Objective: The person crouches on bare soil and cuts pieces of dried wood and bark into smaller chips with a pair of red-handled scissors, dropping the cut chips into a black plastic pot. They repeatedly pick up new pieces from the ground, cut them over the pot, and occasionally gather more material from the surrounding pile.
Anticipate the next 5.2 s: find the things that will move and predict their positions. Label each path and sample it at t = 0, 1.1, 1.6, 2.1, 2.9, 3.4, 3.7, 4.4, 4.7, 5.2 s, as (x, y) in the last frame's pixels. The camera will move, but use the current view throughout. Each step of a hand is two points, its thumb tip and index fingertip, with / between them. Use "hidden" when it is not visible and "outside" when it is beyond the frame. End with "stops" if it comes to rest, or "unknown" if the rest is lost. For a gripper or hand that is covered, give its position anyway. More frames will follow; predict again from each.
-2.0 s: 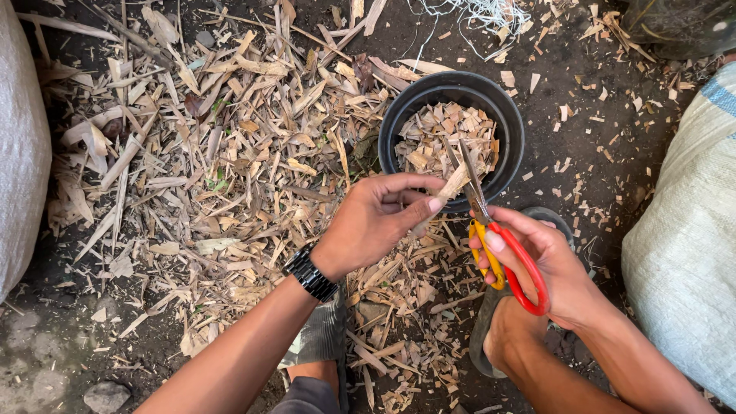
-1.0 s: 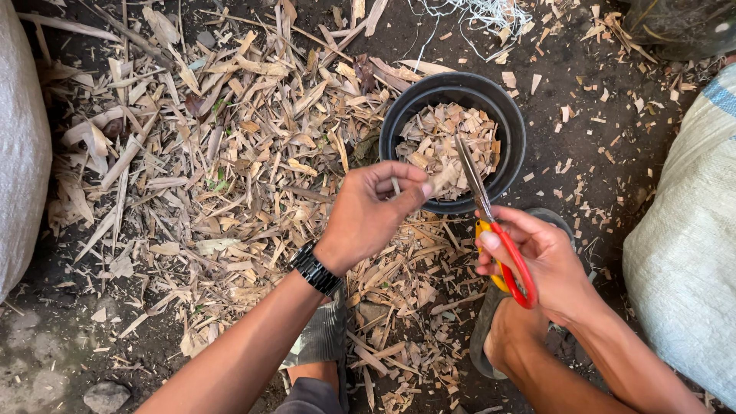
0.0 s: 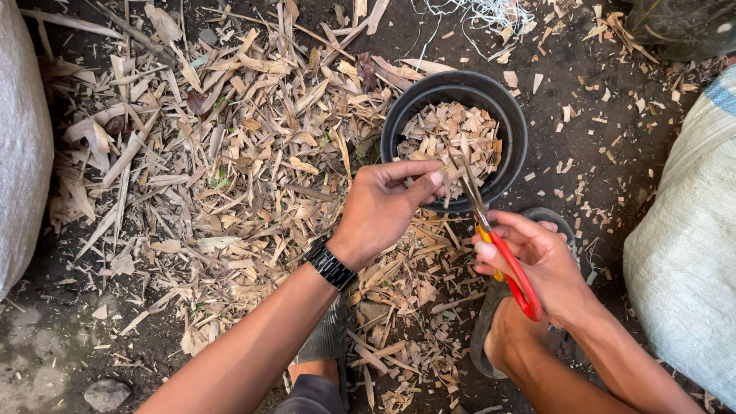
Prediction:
scissors with red and yellow handles: (489, 231) (489, 234) (491, 231) (490, 231) (512, 224) (493, 230) (496, 231) (490, 241) (495, 239) (519, 224)
long narrow dried leaf: (446, 175) (440, 173) (421, 168) hidden hidden hidden hidden hidden hidden hidden
small dried leaf piece: hidden hidden hidden hidden hidden (457, 165) (464, 181) (465, 183) (466, 182) hidden
left hand: (439, 178)/(444, 166) (434, 171)/(436, 162) (428, 168)/(434, 154) (423, 153)/(417, 166) (427, 172)/(429, 169) (450, 170)/(424, 152) (458, 179)/(431, 169) (459, 181)/(434, 179) (460, 174)/(442, 172) (451, 194)/(506, 159)
right hand: (487, 248)/(483, 217) (485, 252)/(484, 219) (488, 249)/(487, 219) (489, 247)/(486, 221) (510, 235)/(507, 211) (496, 245)/(492, 219) (494, 247)/(491, 221) (491, 259)/(485, 227) (491, 254)/(482, 231) (509, 236)/(506, 218)

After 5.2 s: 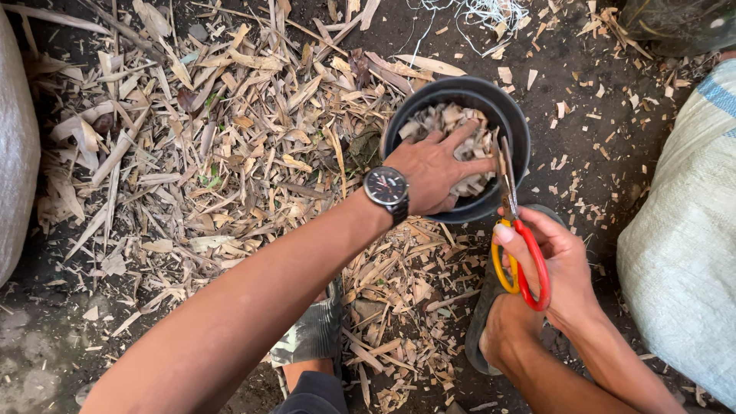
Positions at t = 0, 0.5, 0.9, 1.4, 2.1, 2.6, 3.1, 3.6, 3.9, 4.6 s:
scissors with red and yellow handles: (513, 221) (506, 220) (508, 219) (506, 222) (486, 236) (484, 231) (483, 227) (485, 229) stops
black plastic pot: (457, 148) (438, 144) stops
broad tan dried leaf: hidden hidden hidden hidden (446, 163) (435, 170) (443, 170) (447, 179) (445, 173) (436, 174)
left hand: (445, 191)/(500, 155) (423, 144)/(428, 112) (461, 157)/(463, 153) (462, 177)/(466, 170) (434, 176)/(440, 169) (423, 173)/(433, 176) (432, 175)/(439, 182) (449, 181)/(445, 191) (442, 181)/(435, 196) (432, 182)/(431, 185)
right hand: (503, 233)/(500, 215) (498, 234)/(496, 213) (503, 233)/(498, 215) (501, 236)/(495, 217) (486, 254)/(478, 226) (482, 250)/(477, 221) (478, 247)/(479, 216) (471, 245)/(473, 218) (472, 250)/(470, 221) (474, 255)/(475, 222)

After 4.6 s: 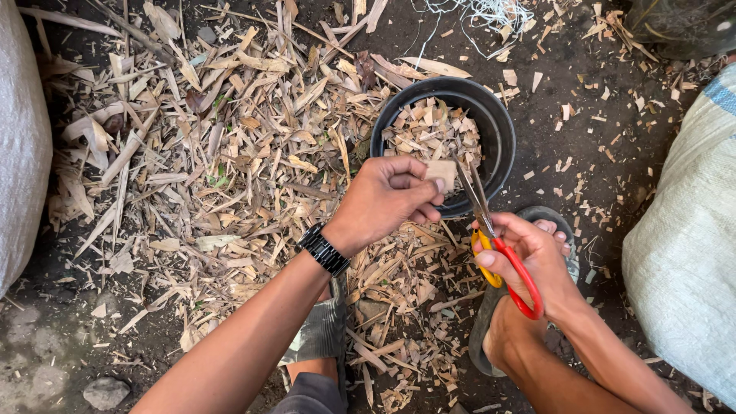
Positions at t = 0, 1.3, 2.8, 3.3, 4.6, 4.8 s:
broad tan dried leaf: (440, 175) (456, 192) (455, 196) (457, 196) hidden hidden
left hand: (437, 184)/(435, 186) (445, 199)/(445, 204) (446, 200)/(444, 201) (451, 197)/(447, 198) (433, 173)/(434, 160) (388, 138)/(364, 102)
right hand: (478, 256)/(480, 224) (476, 263)/(479, 224) (472, 262)/(476, 234) (473, 264)/(472, 238) (476, 251)/(477, 235) (484, 244)/(483, 231)

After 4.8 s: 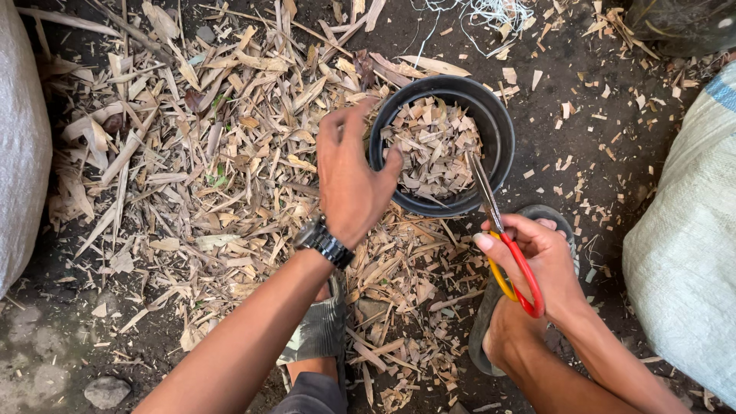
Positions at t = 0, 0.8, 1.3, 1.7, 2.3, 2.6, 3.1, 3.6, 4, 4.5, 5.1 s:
scissors with red and yellow handles: (499, 232) (503, 234) (496, 235) (486, 244) (483, 244) (488, 241) (491, 234) (488, 237) (489, 244) (496, 235) (494, 237)
small dried leaf scrap: hidden hidden hidden hidden hidden hidden hidden (428, 175) (445, 197) hidden hidden
left hand: (386, 137)/(362, 101) (426, 175)/(432, 159) (439, 185)/(434, 178) (435, 216)/(428, 207) (439, 220)/(437, 205) (425, 202)/(431, 187) (399, 166)/(412, 146) (421, 172)/(425, 172) (435, 198)/(441, 200) (319, 150)/(310, 127) (271, 180)/(236, 135)
right hand: (483, 243)/(482, 230) (488, 242)/(485, 230) (483, 245)/(482, 229) (469, 259)/(469, 242) (467, 265)/(466, 239) (474, 260)/(474, 241) (479, 247)/(474, 232) (476, 253)/(470, 232) (474, 263)/(471, 246) (482, 250)/(480, 234) (482, 250)/(475, 231)

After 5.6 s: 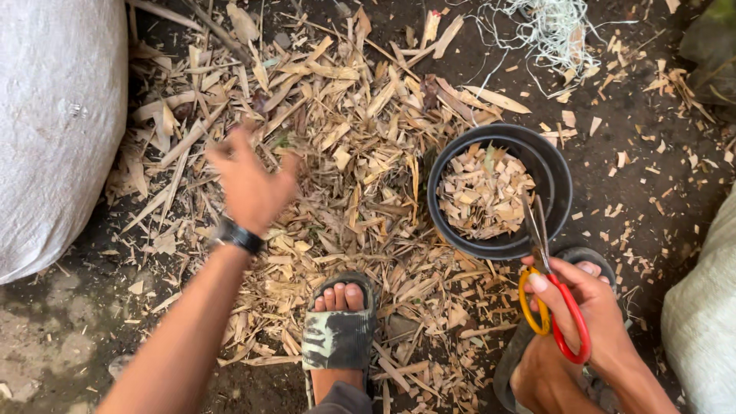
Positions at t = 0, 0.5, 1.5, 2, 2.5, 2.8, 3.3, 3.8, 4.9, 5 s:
scissors with red and yellow handles: (543, 269) (546, 285) (552, 277) (550, 284) (538, 275) (504, 310) (451, 285) (456, 289) stops
loose handful of dried leaves: (190, 132) (197, 100) (334, 70) (335, 128) hidden hidden hidden hidden hidden hidden
bunch of long dried leaves: hidden hidden hidden hidden hidden (375, 187) (412, 200) (444, 253) (469, 249) (458, 245)
left hand: (292, 155)/(250, 116) (210, 89)/(167, 91) (350, 118)/(334, 89) (332, 149)/(320, 113) (305, 160)/(293, 150) (382, 172)/(364, 160) (403, 235)/(407, 231) (392, 254)/(379, 225) (429, 233)/(432, 220) (440, 242)/(441, 228)
right hand: (537, 282)/(526, 265) (537, 301)/(529, 279) (550, 293)/(535, 272) (547, 297)/(531, 274) (535, 293)/(524, 273) (494, 333)/(495, 293) (451, 289)/(442, 262) (437, 265)/(429, 259) (460, 255)/(450, 245) (462, 259)/(453, 239)

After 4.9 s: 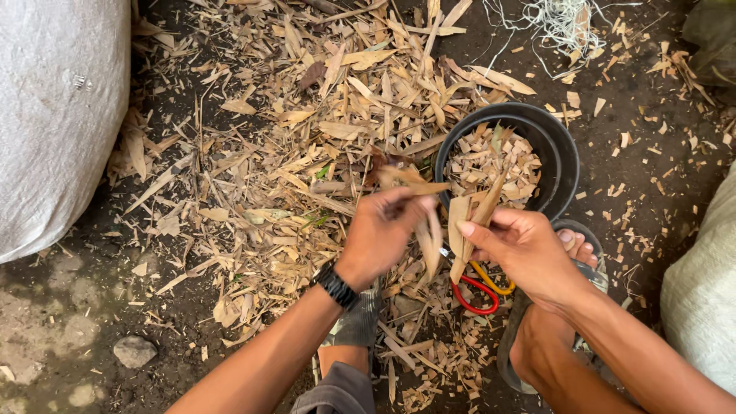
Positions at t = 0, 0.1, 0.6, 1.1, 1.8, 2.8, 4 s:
bunch of long dried leaves: (471, 224) (461, 220) (469, 177) (477, 184) (479, 195) stops
left hand: (432, 209)/(435, 197) (444, 217)/(444, 204) (471, 227)/(460, 187) (335, 133)/(335, 112) (375, 142)/(390, 129) (344, 152)/(363, 108) (400, 156)/(413, 170)
right hand: (464, 230)/(453, 222) (465, 233)/(456, 215) (467, 212)/(451, 202) (475, 203)/(460, 203) (482, 208)/(464, 205) stops

